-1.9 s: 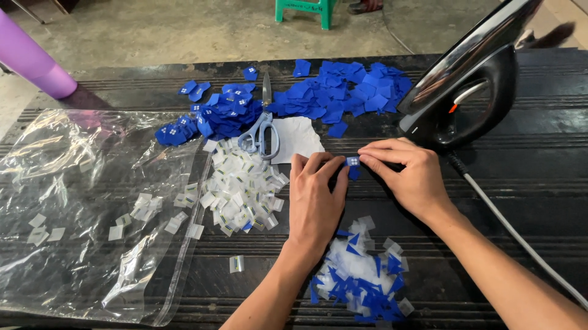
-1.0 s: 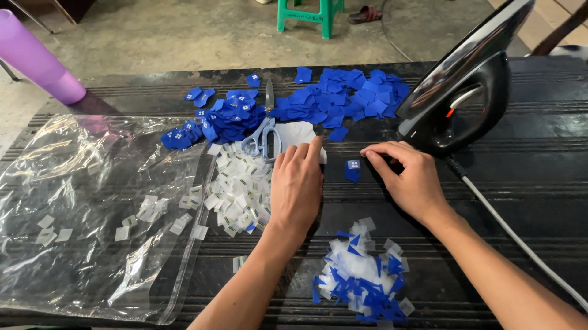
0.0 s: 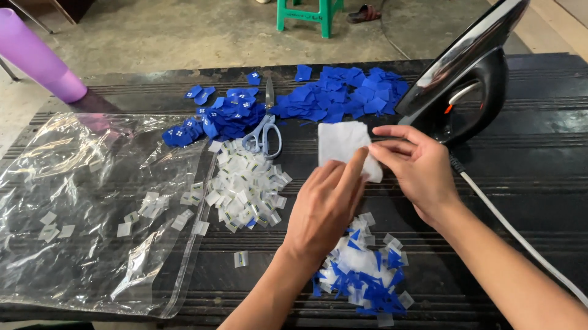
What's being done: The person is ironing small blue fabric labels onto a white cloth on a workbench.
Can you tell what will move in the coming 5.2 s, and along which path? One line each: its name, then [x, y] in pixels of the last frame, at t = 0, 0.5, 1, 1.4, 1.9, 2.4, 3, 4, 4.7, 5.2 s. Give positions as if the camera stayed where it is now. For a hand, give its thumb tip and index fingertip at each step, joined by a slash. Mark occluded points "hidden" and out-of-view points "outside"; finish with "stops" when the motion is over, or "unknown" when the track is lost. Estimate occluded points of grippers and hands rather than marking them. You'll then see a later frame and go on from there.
black clothes iron: [458, 81] [458, 81] [458, 81] [458, 81] [458, 82] [448, 85] [447, 182] [447, 174] [445, 174] [466, 110]
white pressing cloth: [347, 149] [364, 161] stops
left hand: [365, 175]/[367, 148] [356, 182]/[341, 158] stops
right hand: [370, 149]/[375, 130] [384, 158]/[386, 143] [359, 173]/[361, 157] [373, 160]/[373, 147] [472, 100]/[481, 111] [477, 80]/[486, 92] [403, 149]/[445, 137] [402, 146]/[441, 136] [401, 147]/[437, 138] [482, 60]/[492, 91]

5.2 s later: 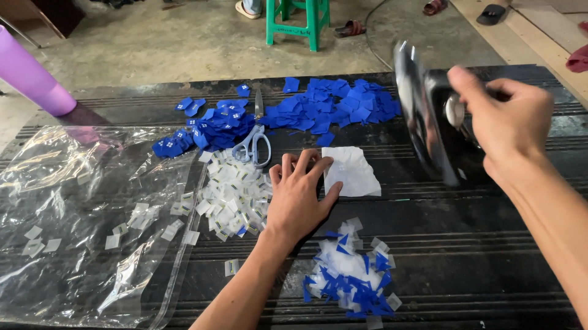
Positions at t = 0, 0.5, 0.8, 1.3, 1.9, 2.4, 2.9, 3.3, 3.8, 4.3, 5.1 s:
black clothes iron: [441, 117] [438, 87] stops
white pressing cloth: [350, 171] [350, 171] [346, 168] [339, 158] [342, 152] [327, 141] [302, 154] [286, 147] stops
blue fabric patch: hidden hidden hidden [341, 177] [336, 175] [342, 170] [341, 169] [342, 173] [345, 172] [347, 172] [345, 163]
left hand: [341, 184]/[331, 164] [337, 180]/[328, 164] [347, 188]/[333, 163] [333, 174]/[334, 175] [326, 158]/[328, 157] [309, 156]/[314, 152] [333, 180]/[309, 162] [317, 166]/[295, 162] [345, 180]/[339, 165] [342, 173]/[342, 162] [338, 167]/[333, 149]
right hand: [453, 72]/[464, 100] [478, 76]/[472, 93] [497, 96]/[495, 106] [367, 163]/[373, 166] [343, 178]/[342, 176] [353, 177]/[346, 174] [352, 176]/[347, 176] [351, 174]/[348, 177] [350, 173]/[352, 163] [350, 171]/[355, 151] [343, 170]/[348, 164]

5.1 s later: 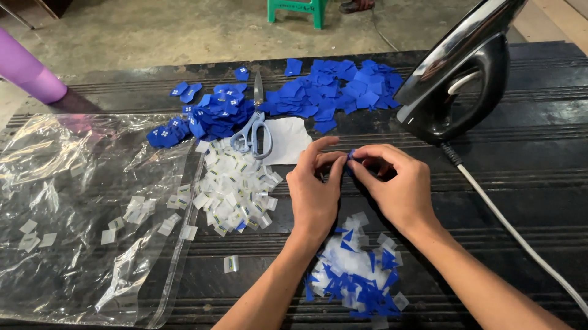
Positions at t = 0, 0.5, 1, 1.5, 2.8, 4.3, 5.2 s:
blue fabric patch: [351, 157] [351, 161] [344, 159] [338, 154] [215, 81] stops
blue fabric patch: [324, 126] [324, 126] [324, 126] [324, 126] [320, 120] [345, 164] [343, 161]
clear logo transfer film: [351, 154] [357, 155] [366, 235] hidden hidden hidden hidden
left hand: [343, 159]/[338, 139] [344, 162]/[338, 139] [336, 156]/[333, 145] [330, 152]/[330, 145] [319, 154]/[325, 148] [329, 168]/[340, 150] [217, 204]/[208, 196]
right hand: [349, 163]/[355, 156] [359, 157]/[361, 153] [370, 231]/[365, 229] [351, 183]/[348, 180] [333, 135]/[328, 126] [363, 162]/[353, 155] [358, 167]/[348, 157]

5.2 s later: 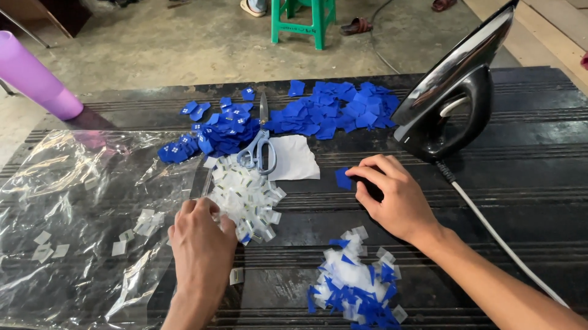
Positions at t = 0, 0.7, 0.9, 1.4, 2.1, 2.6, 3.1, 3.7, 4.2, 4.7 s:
clear logo transfer film: hidden hidden [244, 177] [243, 169] [253, 179] [269, 161] [355, 176] [354, 177] [356, 180] [360, 173]
left hand: [224, 218]/[216, 210] [226, 180]/[229, 176] [240, 177]/[245, 173] [236, 174]/[241, 165] [245, 181]/[252, 176] [265, 160]/[271, 152] [352, 178]/[352, 170] [348, 181]/[348, 174] [351, 185]/[356, 177] [352, 178]/[361, 170]
right hand: [358, 184]/[349, 175] [359, 183]/[350, 176] [359, 183]/[351, 176] [358, 183]/[350, 176] [359, 184]/[351, 176] [359, 183]/[349, 177] [355, 184]/[353, 168] [358, 182]/[358, 165] [356, 186]/[355, 170] [360, 177]/[363, 174]

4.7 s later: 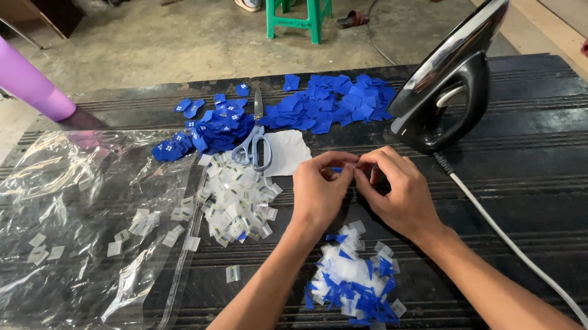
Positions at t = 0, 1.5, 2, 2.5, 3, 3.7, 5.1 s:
clear logo transfer film: [355, 166] [342, 174] stops
left hand: [348, 172]/[356, 163] [339, 182]/[335, 178] stops
right hand: [355, 171]/[358, 167] [347, 176]/[345, 173] [347, 173]/[343, 165] [348, 168]/[343, 164] [345, 171]/[342, 162] [346, 172]/[343, 162] [358, 153]/[353, 148]

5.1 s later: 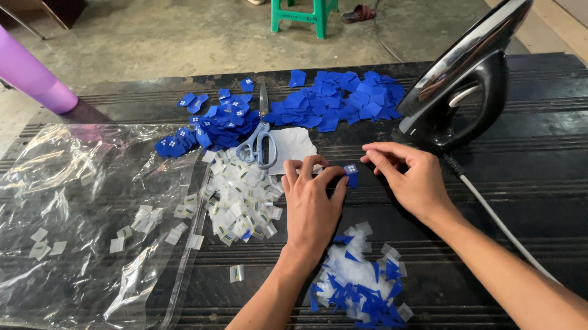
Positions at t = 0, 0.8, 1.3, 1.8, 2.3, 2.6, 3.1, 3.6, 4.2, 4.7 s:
black clothes iron: [458, 82] [458, 82] [458, 82] [458, 82] [458, 82] [458, 82] [458, 82] [458, 82] [441, 98] [452, 186]
white pressing cloth: [291, 148] [295, 144] [332, 144] [368, 174] [361, 176] [358, 177] [363, 178] stops
left hand: [344, 180]/[343, 177] [311, 170]/[312, 145] [341, 157]/[349, 126] [357, 183]/[346, 148] [356, 186]/[341, 167] [353, 190]/[342, 167] stops
right hand: [367, 152]/[362, 147] [374, 150]/[366, 148] [362, 123]/[352, 144] [370, 165]/[378, 155] [357, 178]/[356, 167] [356, 178]/[355, 167] [359, 179]/[357, 169] [466, 105]/[514, 118] [461, 93]/[471, 100] [405, 144]/[445, 152]

